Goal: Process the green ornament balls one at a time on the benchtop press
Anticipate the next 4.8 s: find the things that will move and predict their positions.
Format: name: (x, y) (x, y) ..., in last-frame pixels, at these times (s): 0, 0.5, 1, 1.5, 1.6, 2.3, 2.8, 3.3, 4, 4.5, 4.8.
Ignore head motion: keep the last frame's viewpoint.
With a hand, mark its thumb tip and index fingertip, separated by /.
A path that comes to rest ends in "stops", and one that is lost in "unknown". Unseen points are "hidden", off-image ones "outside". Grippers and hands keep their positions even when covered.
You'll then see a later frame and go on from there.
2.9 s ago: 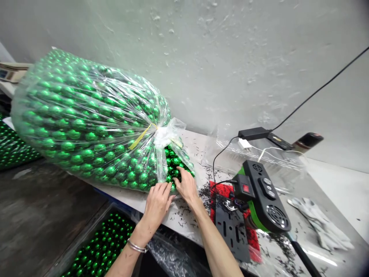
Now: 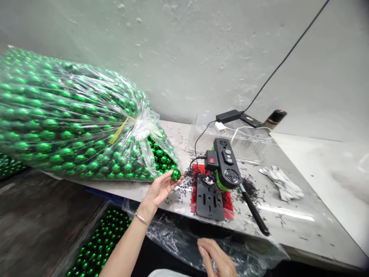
black press lever handle: (255, 213) (250, 212) (250, 213) (239, 224) (238, 223) (238, 225) (253, 218) stops
green ornament ball: (176, 175) (204, 191) (210, 197) (211, 196) (211, 197) (212, 196) (203, 236) hidden hidden hidden hidden
green ornament ball: hidden hidden hidden hidden hidden hidden hidden hidden (202, 191) (213, 195) (215, 198)
left hand: (174, 172)/(178, 171) (207, 193)/(203, 186) (213, 201)/(211, 192) (213, 200)/(211, 192) (213, 201)/(211, 192) (214, 201)/(212, 192) (208, 243)/(208, 226) (174, 176)/(180, 171) (199, 189)/(197, 185) (211, 198)/(210, 189) (212, 201)/(211, 191)

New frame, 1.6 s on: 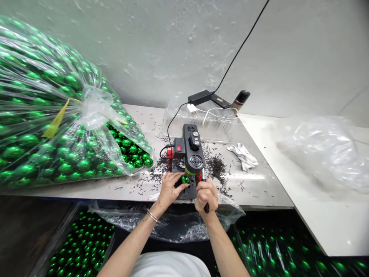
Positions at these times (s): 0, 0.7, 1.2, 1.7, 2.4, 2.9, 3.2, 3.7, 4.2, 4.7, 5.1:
black press lever handle: (206, 200) (205, 202) (216, 195) (214, 196) (216, 194) (216, 195) (215, 197) (205, 200) (205, 200) (219, 186) (214, 193)
green ornament ball: (185, 179) (186, 178) (178, 216) hidden hidden hidden hidden hidden hidden hidden hidden
green ornament ball: hidden hidden hidden hidden (170, 178) (183, 179) (186, 181) (185, 179) (185, 180) (182, 186) (165, 226)
left hand: (187, 182)/(186, 175) (188, 182)/(186, 175) (183, 221)/(182, 206) (147, 165)/(153, 160) (171, 175)/(171, 171) (185, 181)/(184, 173) (186, 183)/(185, 174) (187, 184)/(185, 175) (186, 183)/(185, 174) (184, 188)/(183, 178) (158, 182)/(159, 173)
right hand: (203, 196)/(197, 198) (204, 192)/(197, 198) (211, 181)/(204, 194) (208, 182)/(203, 196) (210, 181)/(205, 195) (210, 182)/(205, 196) (209, 183)/(203, 196) (204, 194)/(197, 199) (202, 194)/(196, 197) (212, 177)/(207, 191) (209, 180)/(204, 194)

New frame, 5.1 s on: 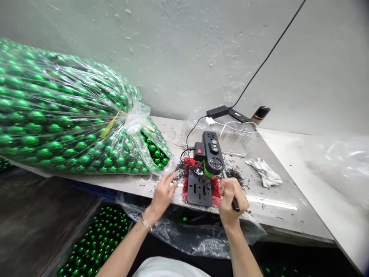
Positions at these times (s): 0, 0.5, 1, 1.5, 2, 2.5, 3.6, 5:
green ornament ball: hidden (167, 160) (184, 180) (189, 183) (194, 185) (193, 188) (193, 179) (200, 187)
left hand: (177, 184)/(178, 176) (171, 163)/(169, 156) (191, 185)/(185, 174) (192, 185)/(190, 177) (197, 189)/(194, 181) (195, 191)/(193, 185) (196, 183)/(194, 177) (202, 191)/(201, 182)

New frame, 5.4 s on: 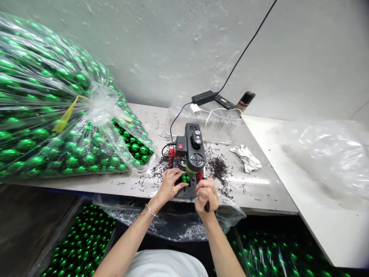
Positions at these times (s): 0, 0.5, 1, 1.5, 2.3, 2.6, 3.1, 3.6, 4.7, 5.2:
black press lever handle: (206, 199) (201, 196) (216, 192) (214, 195) (219, 189) (218, 190) (220, 189) (218, 191) (205, 199) (216, 194)
green ornament ball: (186, 178) (186, 177) (182, 198) hidden hidden hidden hidden hidden hidden hidden
green ornament ball: hidden hidden hidden hidden (177, 171) (182, 175) (185, 176) (186, 178) (187, 177) (173, 221)
left hand: (187, 182)/(186, 174) (187, 182)/(186, 174) (186, 205)/(184, 189) (146, 152)/(148, 148) (179, 173)/(177, 167) (183, 178)/(182, 171) (184, 179)/(184, 172) (187, 181)/(186, 174) (188, 181)/(187, 173) (179, 203)/(177, 187)
right hand: (204, 191)/(197, 196) (201, 193)/(194, 195) (211, 178)/(206, 192) (209, 181)/(203, 193) (213, 172)/(207, 188) (212, 176)/(205, 190) (214, 172)/(206, 186) (212, 176)/(204, 189) (204, 190)/(198, 197) (211, 179)/(204, 192)

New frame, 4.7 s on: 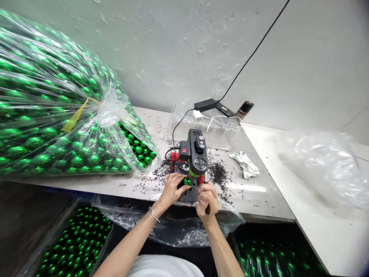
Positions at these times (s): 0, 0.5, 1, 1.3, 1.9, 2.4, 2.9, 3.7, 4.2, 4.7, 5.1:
black press lever handle: (207, 202) (219, 196) (217, 197) (218, 197) (219, 195) (217, 197) (207, 201) (219, 196) (217, 196) (215, 197) (220, 195)
green ornament ball: (188, 181) (174, 224) hidden hidden hidden hidden hidden hidden hidden hidden hidden
green ornament ball: hidden hidden (152, 155) (161, 164) (183, 180) (187, 181) (187, 182) (182, 215) hidden hidden hidden
green ornament ball: hidden hidden hidden hidden hidden hidden hidden hidden hidden (151, 153) (180, 178)
left hand: (189, 184)/(188, 177) (180, 206)/(178, 190) (155, 157)/(154, 155) (161, 162)/(163, 159) (185, 183)/(185, 174) (190, 185)/(188, 176) (190, 186)/(188, 177) (186, 220)/(184, 201) (155, 150)/(155, 149) (153, 153)/(153, 148) (182, 179)/(180, 173)
right hand: (206, 193)/(200, 200) (214, 182)/(207, 195) (211, 184)/(206, 197) (213, 183)/(207, 195) (214, 181)/(207, 194) (211, 186)/(205, 196) (206, 197)/(197, 199) (214, 182)/(208, 195) (211, 183)/(206, 196) (211, 185)/(205, 197) (215, 181)/(207, 193)

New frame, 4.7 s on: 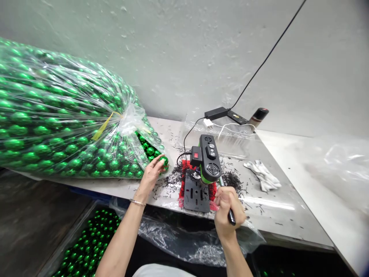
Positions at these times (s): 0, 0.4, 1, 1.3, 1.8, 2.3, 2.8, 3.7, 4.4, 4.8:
black press lever handle: (228, 209) (233, 206) (230, 208) (228, 211) (219, 214) (221, 214) (232, 206) (230, 207) (230, 208) (220, 214)
green ornament ball: (164, 161) (191, 186) (197, 189) (198, 191) (198, 191) (198, 190) (190, 231) hidden hidden hidden
green ornament ball: hidden hidden hidden hidden hidden hidden hidden (178, 179) (197, 191) (199, 190)
left hand: (165, 160)/(165, 156) (193, 187)/(191, 182) (198, 192)/(196, 184) (199, 194)/(197, 186) (199, 195)/(197, 186) (199, 194)/(197, 185) (191, 216)/(189, 201) (178, 179)/(179, 176) (198, 194)/(198, 186) (199, 194)/(198, 187)
right hand: (223, 195)/(217, 208) (227, 191)/(219, 203) (225, 193)/(218, 204) (223, 198)/(216, 207) (217, 208)/(209, 210) (219, 204)/(212, 210) (225, 191)/(219, 204) (225, 192)/(219, 205) (224, 195)/(217, 206) (218, 206)/(210, 210)

